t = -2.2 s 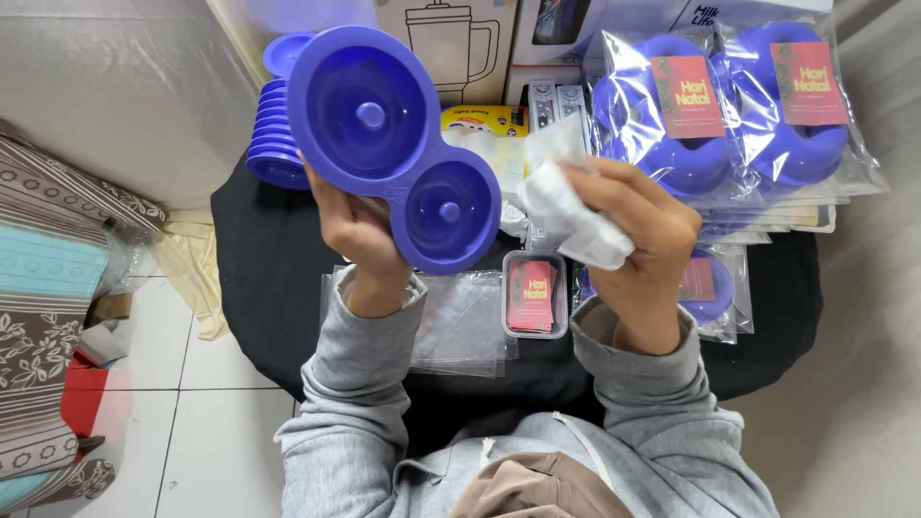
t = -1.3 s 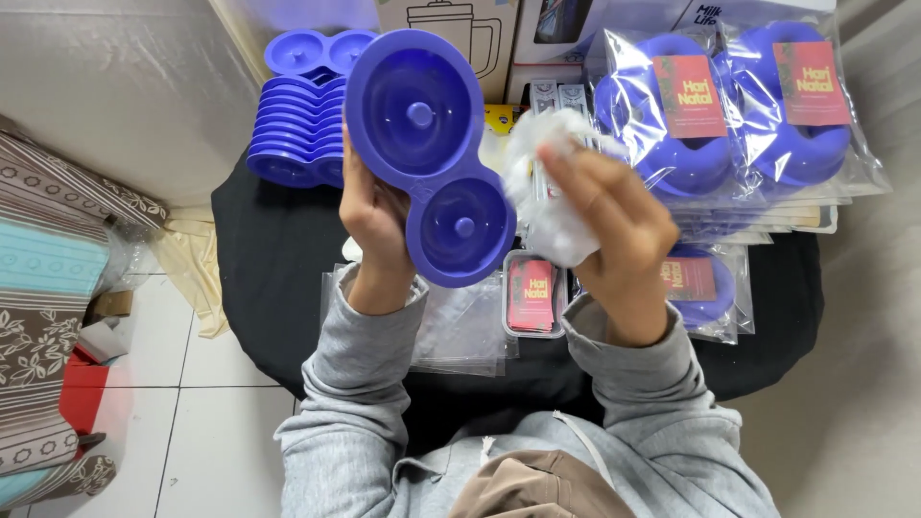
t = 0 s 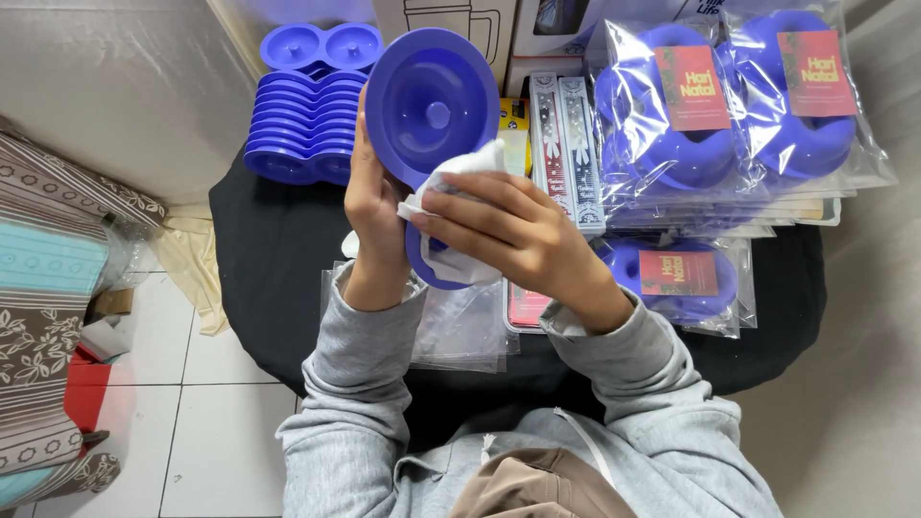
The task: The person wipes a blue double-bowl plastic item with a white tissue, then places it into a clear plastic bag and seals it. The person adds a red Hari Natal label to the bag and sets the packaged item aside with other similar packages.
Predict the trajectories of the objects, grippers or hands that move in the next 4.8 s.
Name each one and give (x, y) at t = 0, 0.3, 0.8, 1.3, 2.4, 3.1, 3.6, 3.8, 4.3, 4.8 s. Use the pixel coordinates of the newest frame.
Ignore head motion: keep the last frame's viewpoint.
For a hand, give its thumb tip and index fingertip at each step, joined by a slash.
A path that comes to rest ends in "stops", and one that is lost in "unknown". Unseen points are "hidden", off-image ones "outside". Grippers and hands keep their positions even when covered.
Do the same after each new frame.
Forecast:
blue double-bowl plastic mold: (436, 147) (412, 153) (390, 159) (427, 160) (466, 100) (374, 108) (489, 129) (451, 114) (431, 126) (418, 121)
crumpled white tissue: (455, 209) (462, 197) (448, 251) (443, 241) (558, 166) (492, 218) (499, 212) (468, 207) (515, 162) (514, 164)
left hand: (358, 127)/(367, 81) (327, 127)/(330, 75) (298, 168)/(293, 98) (326, 163)/(339, 105) (368, 95)/(333, 48) (328, 113)/(409, 49) (459, 135)/(542, 119) (400, 118)/(496, 78) (369, 112)/(492, 65) (356, 118)/(479, 68)
right hand: (447, 222)/(422, 210) (455, 201)/(427, 188) (469, 248)/(428, 238) (432, 279)/(420, 223) (541, 155)/(542, 156) (485, 231)/(486, 192) (495, 202)/(490, 170) (431, 287)/(407, 229) (546, 180)/(520, 172) (522, 186)/(505, 153)

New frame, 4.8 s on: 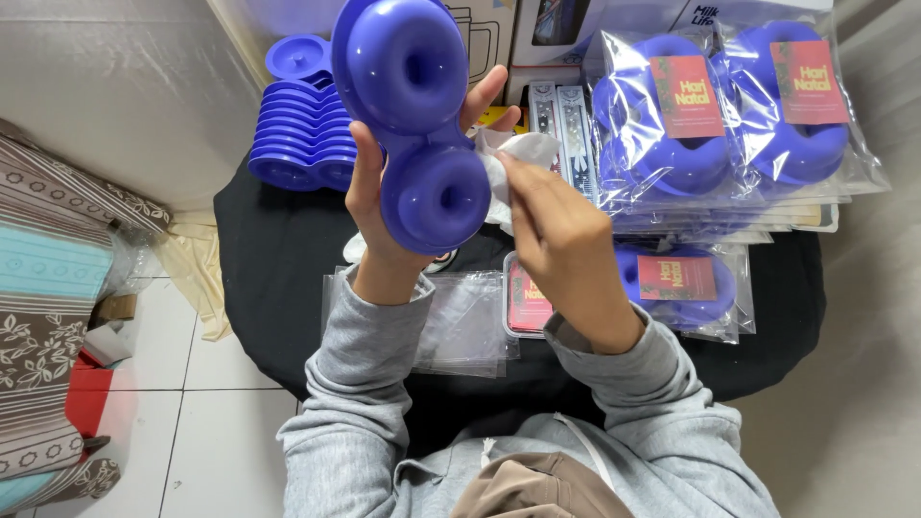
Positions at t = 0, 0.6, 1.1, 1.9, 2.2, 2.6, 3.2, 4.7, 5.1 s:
blue double-bowl plastic mold: (414, 129) (459, 127) (422, 136) (470, 201) (490, 209) (479, 252) (486, 220) (471, 174) (424, 144)
crumpled white tissue: (509, 170) (451, 195) (507, 159) (512, 146) (615, 73) (527, 158) (629, 125) (508, 169) (519, 199)
left hand: (353, 127)/(473, 77) (420, 139)/(526, 104) (364, 160)/(468, 75) (447, 152)/(510, 146) (465, 170)/(545, 194) (469, 193)/(512, 177) (449, 200)/(545, 211) (442, 162)/(493, 135) (372, 132)/(468, 92)
right hand: (518, 192)/(500, 160) (471, 223)/(447, 202) (514, 192)/(499, 172) (519, 219)/(484, 167) (618, 141)/(611, 97) (490, 214)/(504, 200) (626, 138)/(662, 116) (522, 187)/(510, 161) (545, 179)/(523, 157)

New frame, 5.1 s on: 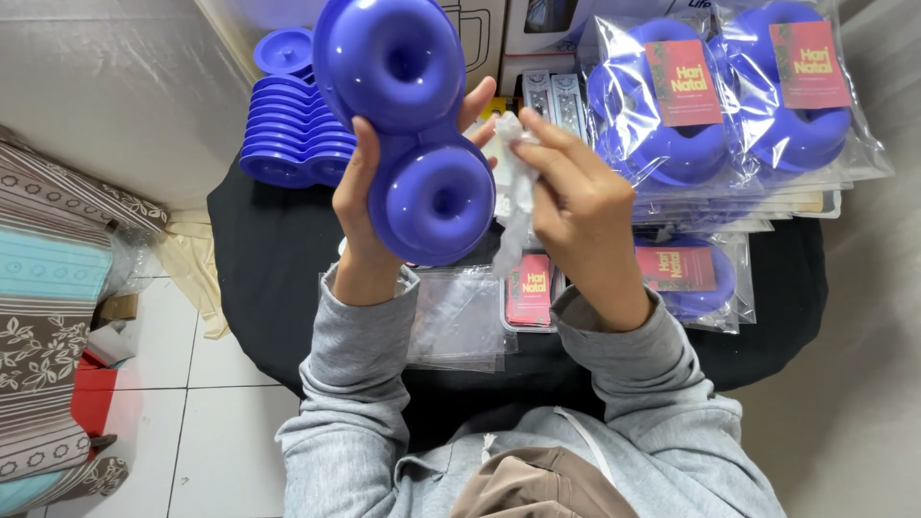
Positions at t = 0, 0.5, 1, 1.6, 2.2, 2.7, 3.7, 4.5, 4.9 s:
blue double-bowl plastic mold: (413, 132) (410, 173) (396, 238) (417, 229) (415, 239) stops
crumpled white tissue: (512, 187) (615, 237) (504, 238) (456, 202) (471, 217) stops
clear plastic bag: (452, 317) (452, 317) (452, 317) (452, 317) (452, 317) (383, 362) hidden (353, 513) (304, 503)
left hand: (358, 121)/(458, 78) (425, 174)/(399, 103) (417, 210)/(359, 209) (423, 212)/(357, 213) (364, 261)/(364, 223) (378, 376)/(388, 332) (382, 335)/(388, 351) (449, 321)/(451, 314) (451, 367)/(458, 385)
right hand: (539, 166)/(516, 145) (580, 223)/(648, 221) (484, 195)/(477, 185) (476, 200)/(465, 201) (449, 360)/(431, 313) (466, 357)/(460, 344) (429, 333)/(428, 262) (461, 302)/(449, 300) (476, 265)/(457, 241)

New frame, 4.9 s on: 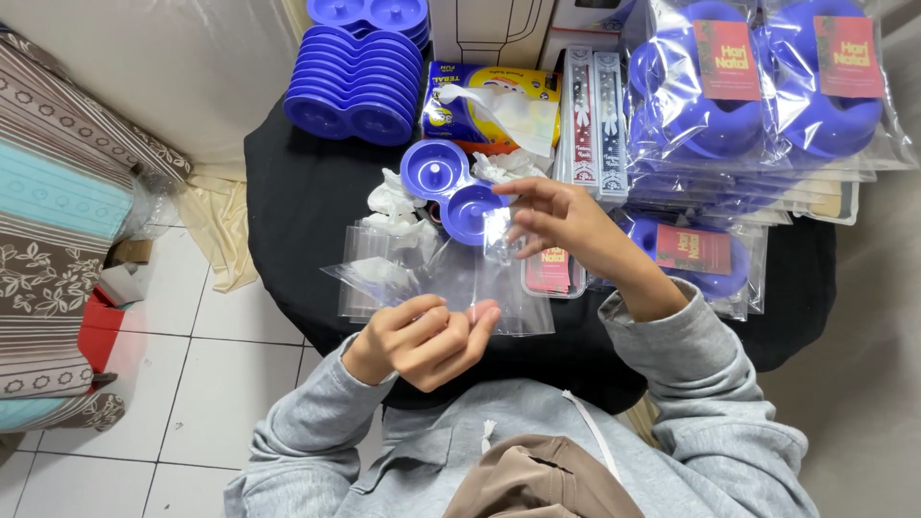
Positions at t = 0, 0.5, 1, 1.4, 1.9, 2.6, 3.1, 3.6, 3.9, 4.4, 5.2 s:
clear plastic bag: (439, 276) (482, 293) (467, 297) (475, 296) (452, 269) (480, 283) (473, 297) (471, 300) (469, 297) (476, 282) (467, 282)
left hand: (487, 299)/(492, 316) (496, 282)/(486, 274) (484, 252)/(488, 261) (484, 252)/(488, 254) (502, 306)/(504, 308) (488, 250)/(483, 251) (485, 247)/(489, 255) (473, 237)/(481, 248) (475, 237)/(484, 248) (465, 233)/(470, 243) (454, 225)/(459, 235)
right hand: (515, 215)/(495, 196) (499, 268)/(496, 265) (508, 252)/(504, 249) (516, 248)/(508, 240) (514, 242)/(505, 223) (508, 235)/(500, 214) (505, 241)/(507, 241) (521, 256)/(526, 263) (523, 247)/(514, 260) (545, 216)/(537, 225) (525, 238)/(535, 172)

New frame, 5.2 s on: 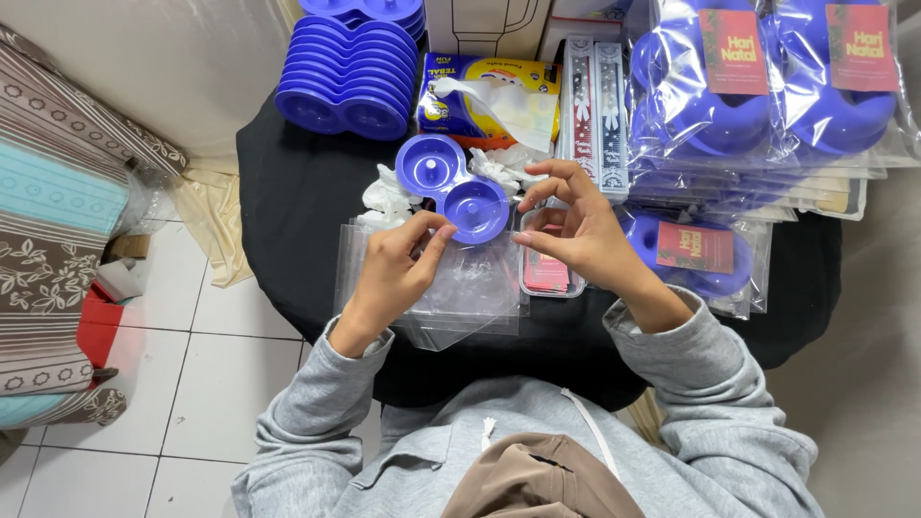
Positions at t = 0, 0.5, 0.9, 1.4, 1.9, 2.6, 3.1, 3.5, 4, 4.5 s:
blue double-bowl plastic mold: (452, 187) (452, 187) (452, 187) (452, 187) (457, 190) (538, 131) (544, 133) (524, 143) (480, 148) (474, 159)
clear plastic bag: (460, 285) (465, 275) (442, 260) (421, 247) (325, 175) (377, 104) (408, 140) (404, 141) (441, 138) (439, 146)
left hand: (448, 224)/(453, 234) (495, 337)/(500, 331) (477, 300)/(424, 227) (438, 254)/(411, 218) (368, 184)/(322, 141) (408, 134)/(383, 91) (420, 147)/(402, 107) (434, 151)/(435, 116) (434, 159)/(441, 141) (455, 196)/(456, 169)
right hand: (522, 236)/(531, 169) (534, 223)/(512, 178) (530, 238)/(501, 182) (510, 196)/(501, 181) (488, 216)/(496, 215) (623, 155)/(619, 148) (627, 157)/(624, 151) (602, 169)/(605, 158) (550, 193)/(581, 151) (546, 195)/(561, 182)

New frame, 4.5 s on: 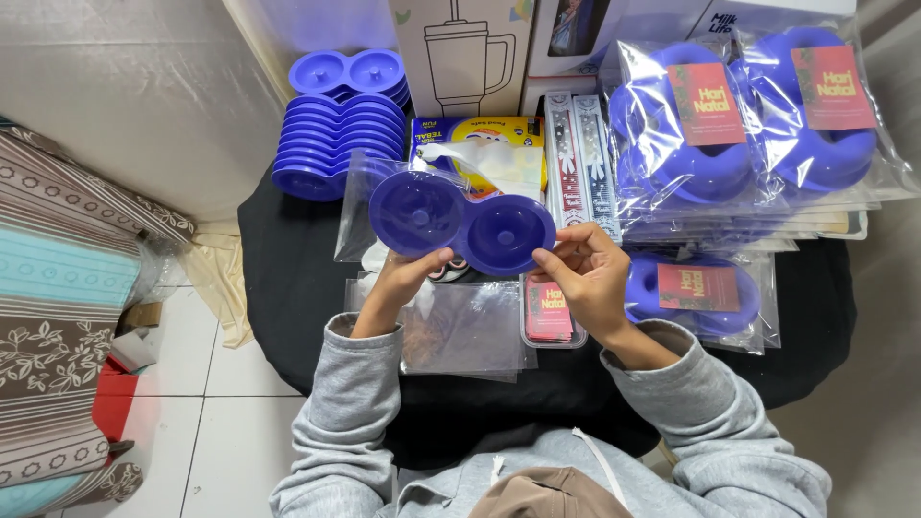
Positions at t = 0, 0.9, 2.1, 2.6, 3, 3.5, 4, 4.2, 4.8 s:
blue double-bowl plastic mold: (462, 224) (463, 211) (477, 244) (458, 218) (475, 215) (462, 214) (461, 210) stops
clear plastic bag: (429, 210) (435, 192) (449, 191) (433, 191) (434, 191) (441, 196) (424, 188) (426, 189) (443, 194)
left hand: (450, 253)/(449, 227) (413, 205)/(419, 192) (434, 215)/(439, 212) (409, 195)/(419, 202) (430, 206)/(429, 201) (426, 233)/(419, 197) (407, 220)/(414, 187) (423, 219)/(420, 192) (432, 217)/(425, 201)
right hand: (537, 251)/(551, 237) (532, 251)/(548, 239) (563, 231)/(546, 213) (542, 246)/(542, 216) (550, 229)/(552, 212) (545, 231)/(546, 224) (548, 234)/(548, 225) (541, 236)/(542, 227) (570, 219)/(551, 216)

